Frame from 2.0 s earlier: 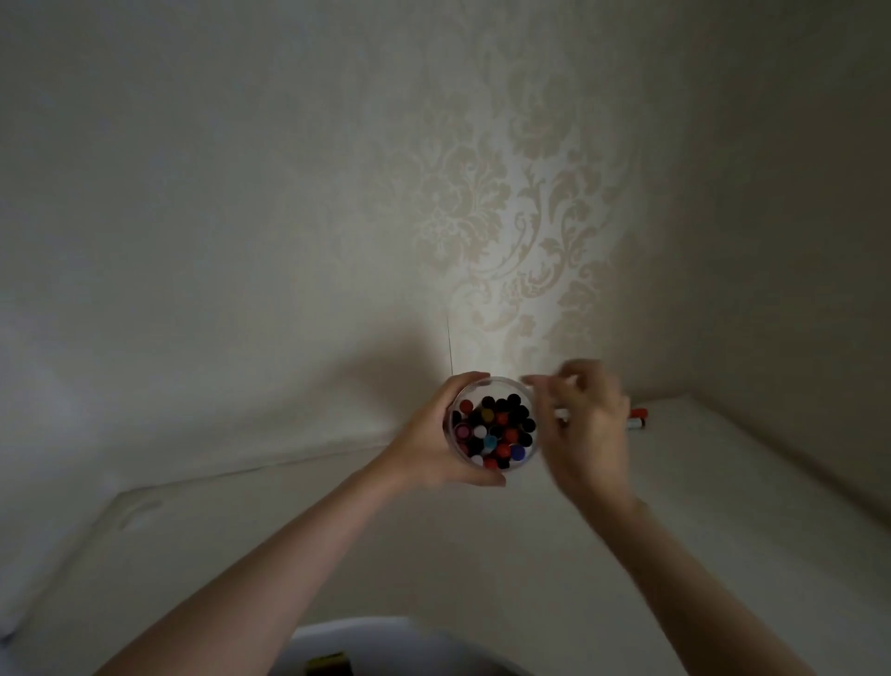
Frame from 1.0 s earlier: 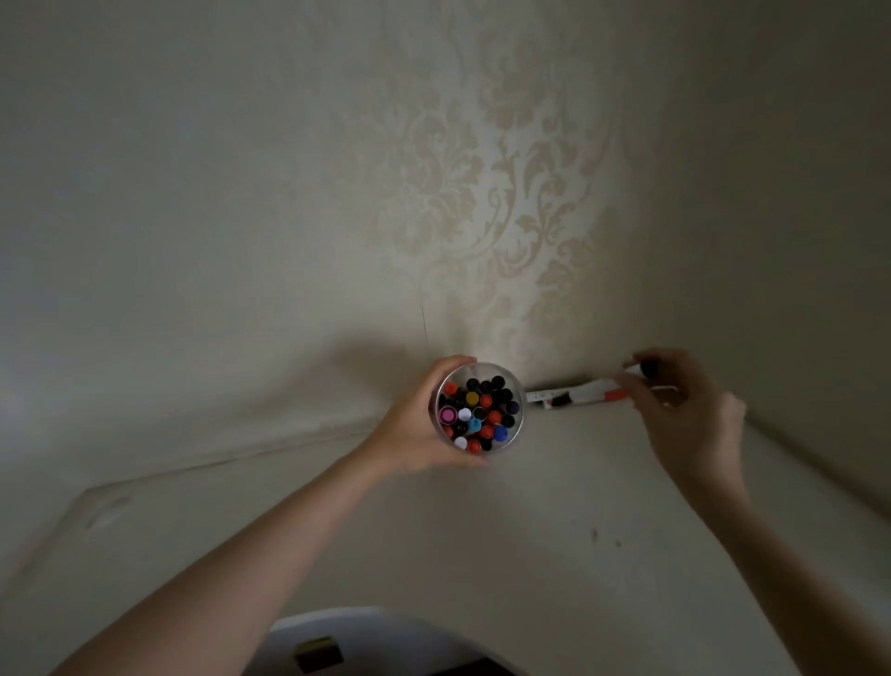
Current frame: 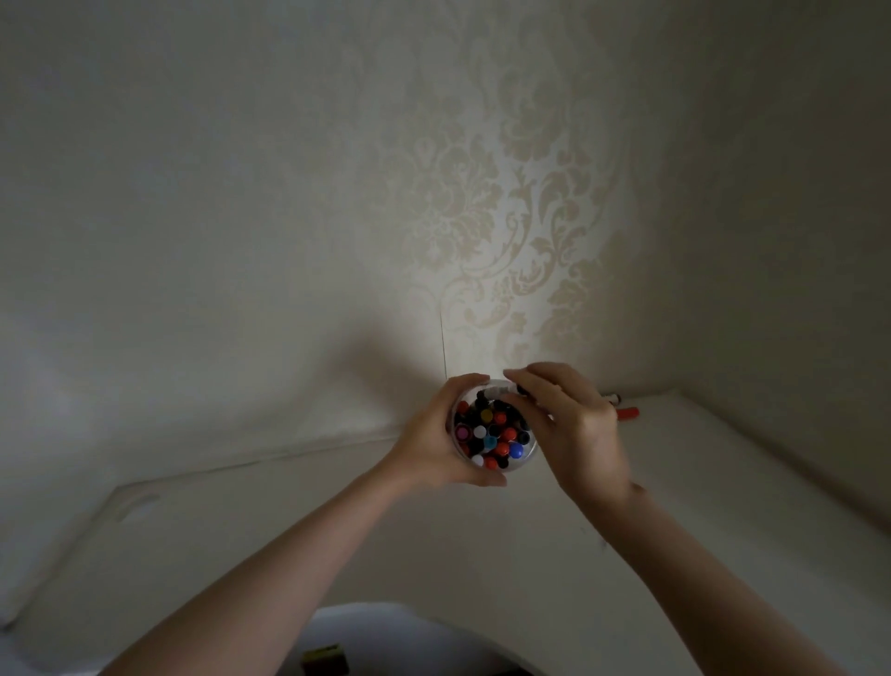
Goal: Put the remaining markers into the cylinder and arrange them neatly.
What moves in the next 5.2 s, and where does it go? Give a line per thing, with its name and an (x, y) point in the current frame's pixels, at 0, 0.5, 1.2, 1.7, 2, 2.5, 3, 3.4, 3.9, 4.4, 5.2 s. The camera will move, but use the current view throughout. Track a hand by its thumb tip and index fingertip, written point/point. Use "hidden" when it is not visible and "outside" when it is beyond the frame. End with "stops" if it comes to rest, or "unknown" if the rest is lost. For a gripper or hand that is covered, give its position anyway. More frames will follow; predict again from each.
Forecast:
clear plastic cylinder of markers: (493, 425) (494, 418) (495, 420) (499, 424) (497, 426) (491, 411) (488, 407) (500, 416) (498, 425) (488, 423) (489, 421)
thin pen with red cap: (621, 414) (628, 417) (635, 421) (514, 392) (500, 387) (473, 385) (472, 381) (480, 389) (471, 401) (461, 399) (463, 396)
white marker with black cap: (576, 408) (576, 408) (576, 408) (576, 408) (576, 408) (576, 408) (576, 408) (632, 411) (522, 400) (481, 389) hidden
left hand: (503, 479)/(484, 382) (504, 470)/(489, 376) (506, 474)/(493, 377) (509, 478)/(489, 380) (511, 477)/(495, 380) (498, 463)/(487, 372) (498, 459)/(483, 372) (504, 468)/(495, 374) (509, 479)/(487, 381) (504, 473)/(485, 378) (500, 475)/(482, 381)
right hand: (519, 389)/(515, 370) (572, 394)/(564, 391) (654, 415)/(654, 409) (544, 391)/(538, 382) (502, 382)/(514, 380) (594, 410)/(579, 380) (570, 441)/(574, 401) (631, 422)/(634, 411) (528, 393)/(536, 382) (503, 369)/(498, 352) (575, 382)/(561, 372)

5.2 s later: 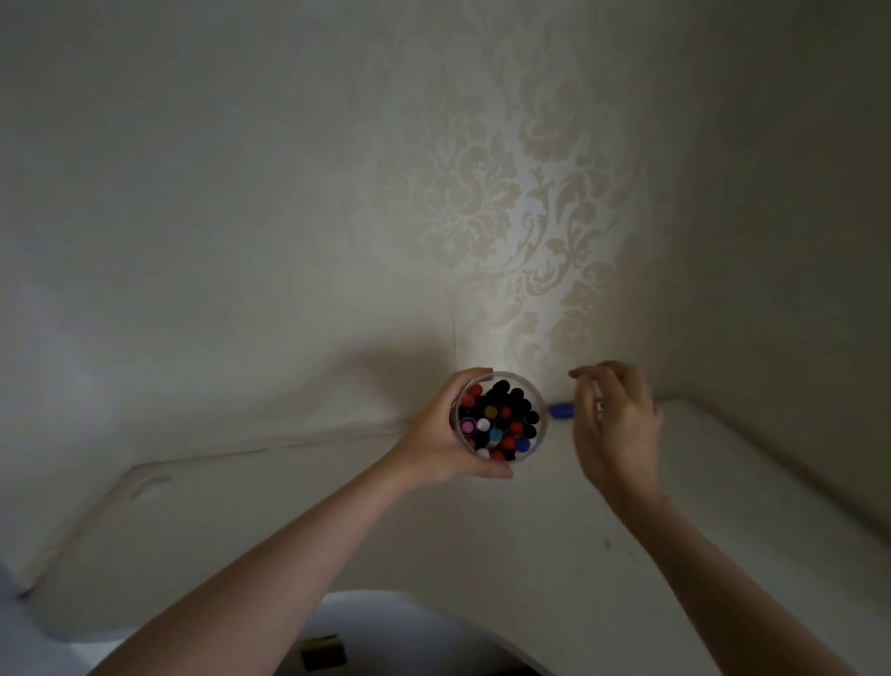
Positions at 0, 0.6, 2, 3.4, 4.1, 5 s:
white marker with blue cap: (574, 410) (574, 410) (552, 411) (545, 430) (530, 397) (530, 440)
left hand: (507, 472)/(492, 378) (504, 450)/(496, 367) (514, 471)/(492, 379) (510, 489)/(496, 390) (512, 476)/(491, 383) (509, 484)/(492, 387)
right hand: (586, 383)/(572, 372) (591, 434)/(587, 397) (571, 421)/(563, 411) (546, 441)/(549, 419) (528, 396)/(538, 385) (529, 436)/(539, 421)

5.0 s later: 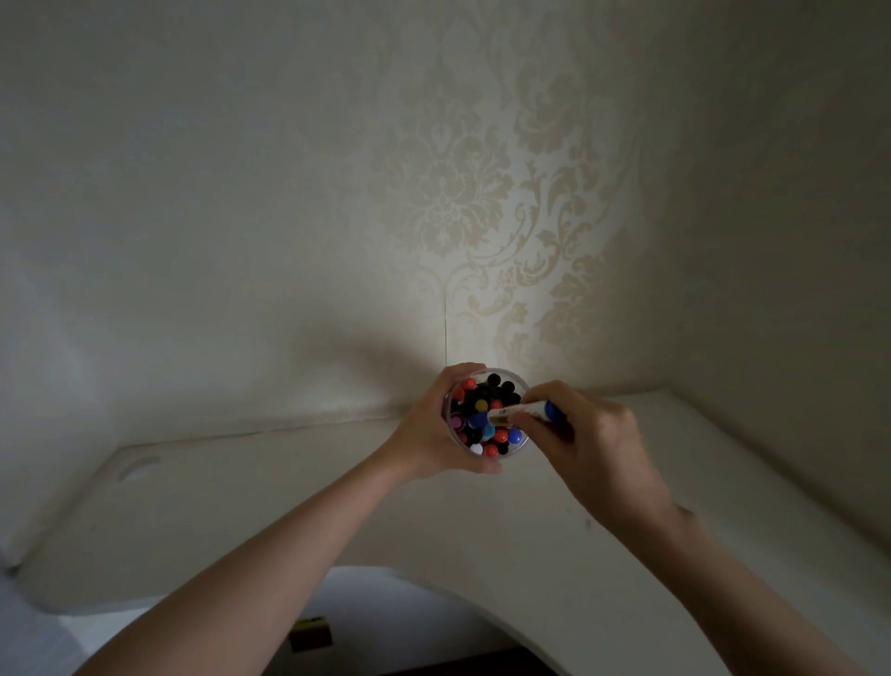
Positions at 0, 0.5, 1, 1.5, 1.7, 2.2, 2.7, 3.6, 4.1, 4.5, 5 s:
white marker with blue cap: (517, 415) (626, 398) (580, 490) hidden hidden hidden hidden (595, 472) (552, 400) (516, 383) (474, 368)
left hand: (496, 465)/(481, 372) (493, 462)/(477, 371) (499, 473)/(484, 376) (503, 472)/(482, 372) (501, 472)/(482, 373) (502, 473)/(485, 374) (498, 479)/(488, 379) (500, 471)/(486, 376) (505, 468)/(489, 374) (512, 470)/(500, 375) (501, 452)/(479, 365)
right hand: (516, 417)/(526, 403) (645, 390)/(643, 398) (586, 508)/(594, 490) (500, 415)/(512, 397) (495, 416)/(501, 406) (480, 420)/(497, 391) (472, 402)/(479, 392) (622, 488)/(622, 472) (583, 417)/(585, 401) (520, 382)/(535, 374) (486, 375)/(484, 365)

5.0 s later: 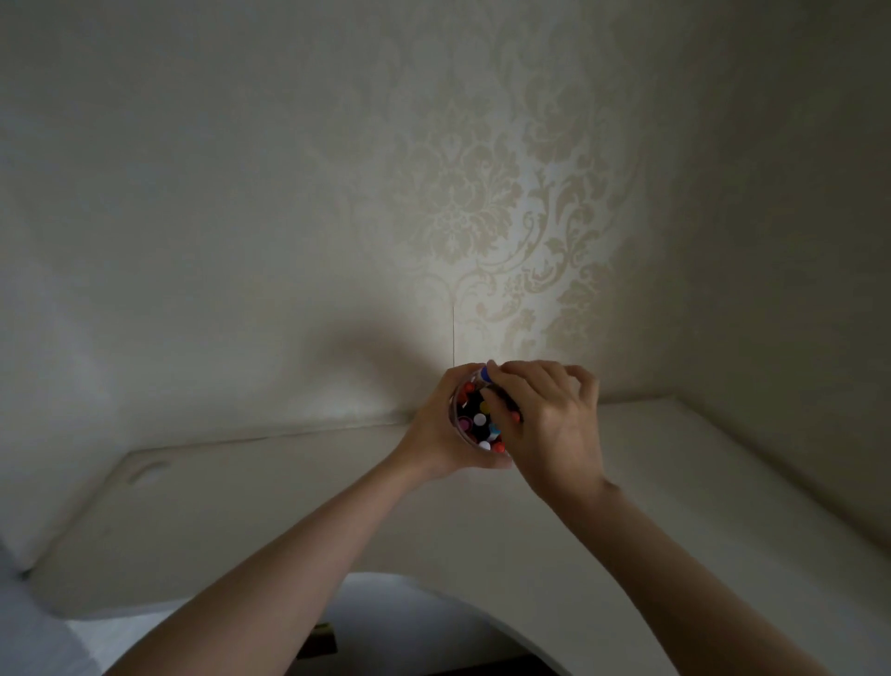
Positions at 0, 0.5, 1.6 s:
right hand: (496, 382)/(494, 372) (489, 404)/(496, 385) (523, 492)/(545, 403)

